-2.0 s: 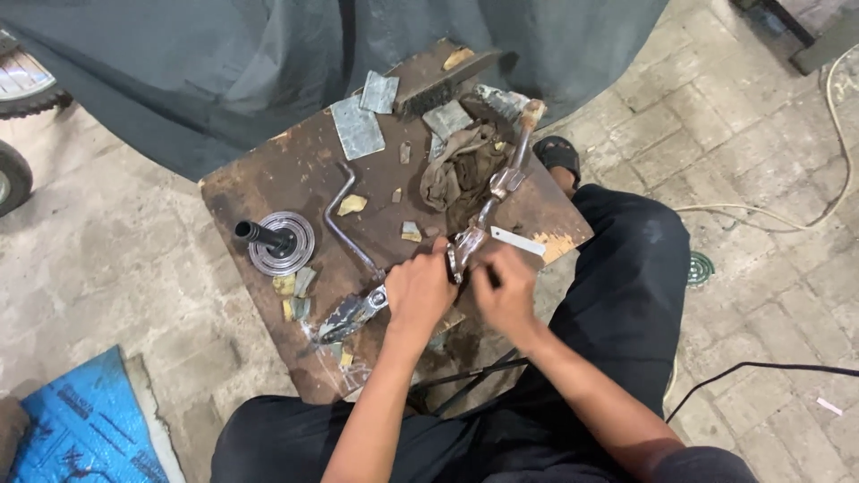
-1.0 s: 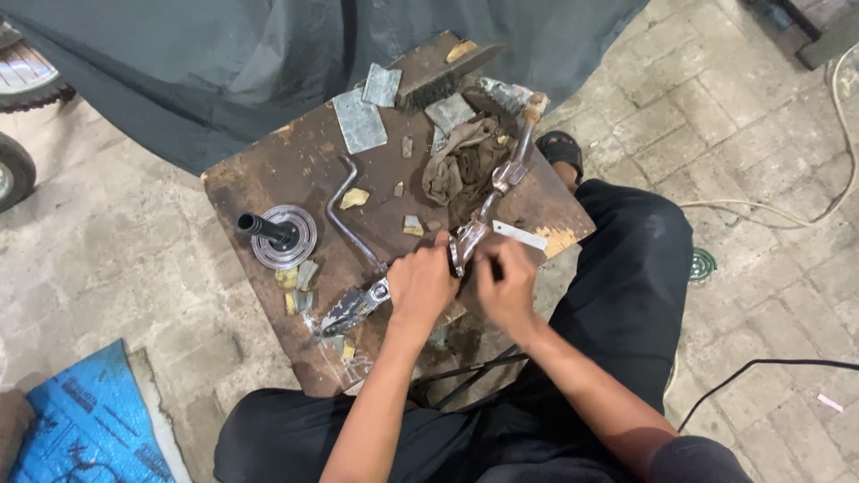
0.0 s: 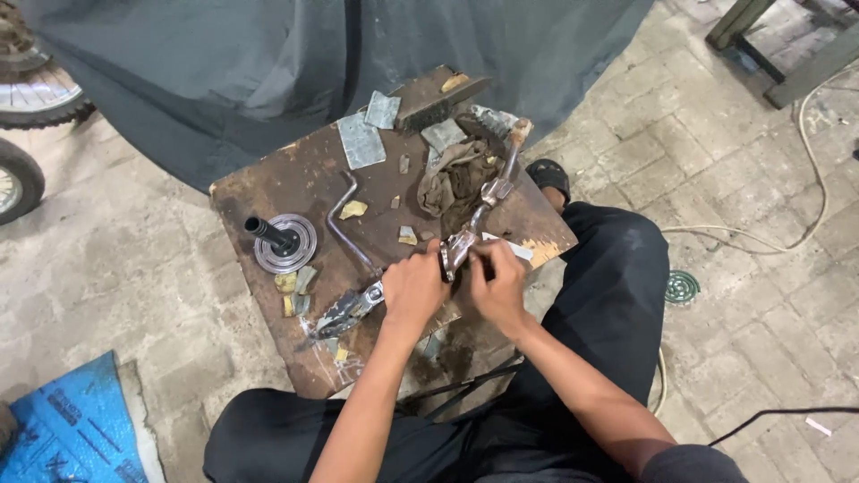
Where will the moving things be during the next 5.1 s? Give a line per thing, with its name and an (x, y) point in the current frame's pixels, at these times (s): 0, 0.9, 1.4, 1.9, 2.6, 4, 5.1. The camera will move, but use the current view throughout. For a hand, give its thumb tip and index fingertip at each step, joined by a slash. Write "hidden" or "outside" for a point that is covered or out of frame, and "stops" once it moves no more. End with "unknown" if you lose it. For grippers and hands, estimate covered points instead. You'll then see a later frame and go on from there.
right hand: (471, 254)/(471, 255) (466, 262)/(465, 269) (467, 256)/(470, 265) (464, 264)/(465, 272) (459, 266)/(457, 271) (474, 247)/(476, 248) (473, 249)/(474, 251)

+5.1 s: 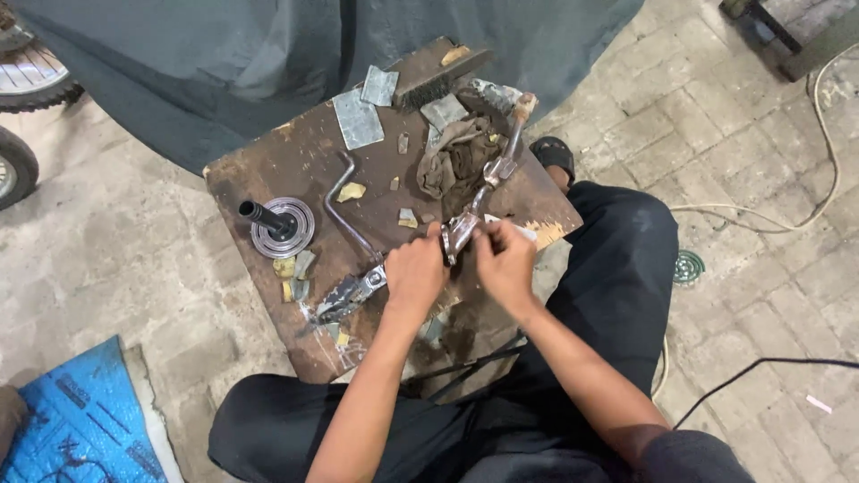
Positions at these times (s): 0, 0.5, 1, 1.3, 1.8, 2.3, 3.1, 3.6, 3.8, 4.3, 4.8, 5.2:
small folded sandpaper piece: (479, 225) (480, 223) (479, 227) (478, 227) (479, 230) (473, 239) (464, 253) hidden hidden hidden hidden (480, 229)
right hand: (476, 235)/(477, 237) (478, 230)/(481, 232) (478, 231)/(483, 234) (476, 234)/(478, 236) (478, 235)/(479, 236) (471, 237)/(478, 239) (462, 254)/(470, 251) (465, 243)/(482, 226) (467, 244)/(482, 212) (469, 245)/(482, 221) (467, 244)/(480, 224) (478, 232)/(483, 225)

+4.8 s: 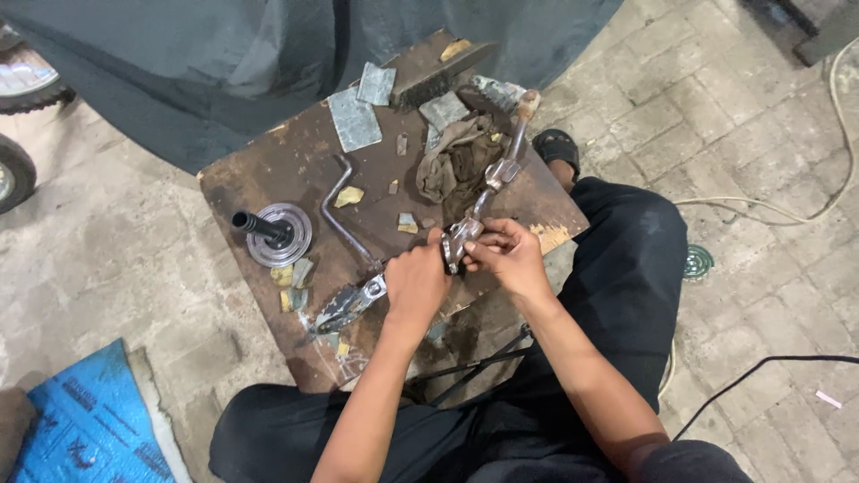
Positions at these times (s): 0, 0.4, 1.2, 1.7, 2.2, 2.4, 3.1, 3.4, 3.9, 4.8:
small folded sandpaper piece: hidden (481, 230) (486, 226) (480, 231) (469, 247) (464, 254) (480, 230) (476, 231) hidden hidden
right hand: (468, 246)/(481, 224) (479, 233)/(484, 225) (490, 232)/(487, 226) (481, 236)/(479, 234) (482, 240)/(479, 238) (468, 258)/(463, 258) (479, 240)/(476, 240) (480, 237)/(476, 236) (469, 249)/(467, 248) (470, 242)/(471, 239)

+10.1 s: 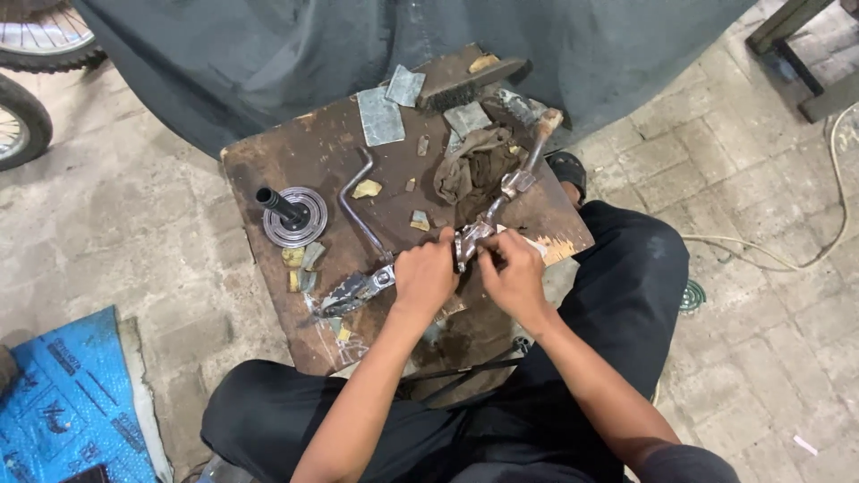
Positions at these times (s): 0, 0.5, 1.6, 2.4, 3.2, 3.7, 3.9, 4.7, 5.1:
left hand: (445, 270)/(442, 244) (448, 266)/(443, 242) (449, 266)/(441, 242) (450, 267)/(444, 244) (470, 272)/(445, 249) (479, 269)/(453, 247) (479, 271)/(453, 247) (471, 271)/(456, 248) (471, 277)/(457, 249)
right hand: (481, 252)/(481, 249) (487, 248)/(486, 249) (490, 246)/(492, 250) (488, 244)/(492, 249) (490, 255)/(492, 256) (497, 258)/(497, 259) (501, 251)/(501, 252) (499, 242)/(504, 235) (503, 241)/(502, 230)

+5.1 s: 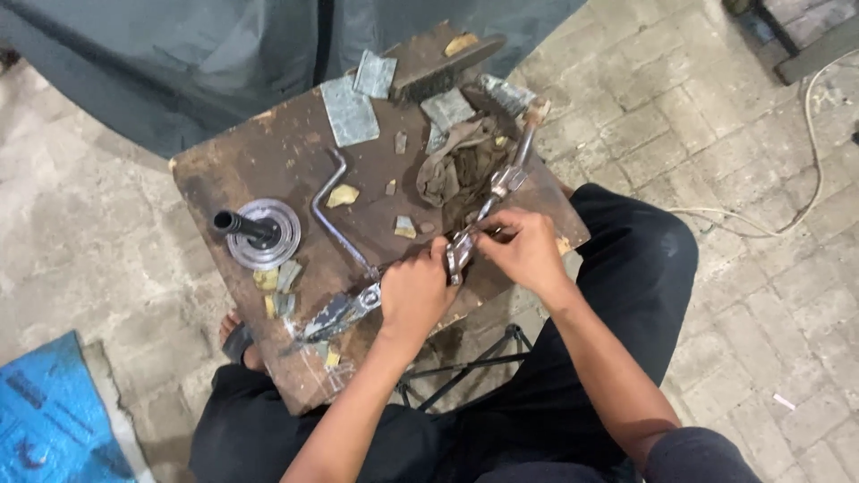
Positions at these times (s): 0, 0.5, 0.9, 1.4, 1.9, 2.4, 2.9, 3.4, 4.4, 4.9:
right hand: (482, 240)/(481, 228) (499, 236)/(499, 232) (498, 244)/(498, 239) (505, 239)/(509, 232) (507, 250)/(511, 236) (501, 237)/(504, 229) (492, 247)/(491, 240) (488, 240)/(489, 238) (491, 237)/(492, 225) (487, 244)/(483, 239)

